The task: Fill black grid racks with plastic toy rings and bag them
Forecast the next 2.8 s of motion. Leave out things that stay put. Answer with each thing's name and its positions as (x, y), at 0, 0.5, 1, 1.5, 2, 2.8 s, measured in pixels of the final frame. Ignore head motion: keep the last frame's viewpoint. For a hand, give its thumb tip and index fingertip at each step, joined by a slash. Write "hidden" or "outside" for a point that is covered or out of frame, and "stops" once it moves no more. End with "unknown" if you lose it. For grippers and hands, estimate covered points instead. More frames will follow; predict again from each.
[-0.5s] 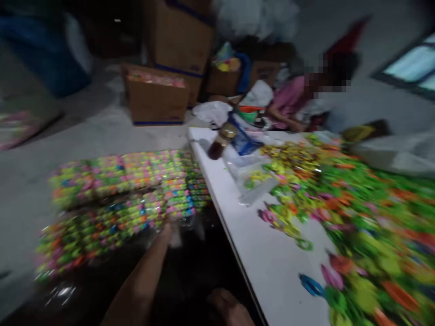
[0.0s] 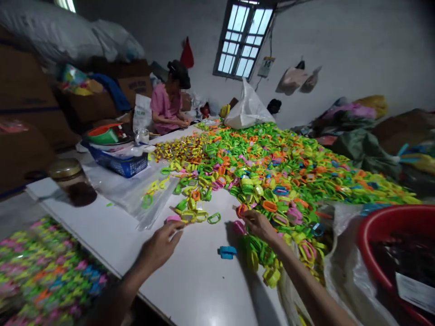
yellow plastic toy ring: hidden hidden hidden hidden (260, 220) (245, 291)
pink plastic toy ring: hidden hidden hidden (284, 241) (289, 234) (324, 283)
left hand: (180, 231)/(182, 225) (198, 175)/(194, 173) (190, 186)/(189, 181) (192, 188)/(190, 189) (268, 220)/(264, 214) (235, 279)/(240, 268)
right hand: (242, 219)/(237, 220) (206, 186)/(205, 180) (228, 224)/(224, 217) (299, 309)/(287, 297) (294, 236)/(287, 234) (320, 280)/(316, 273)

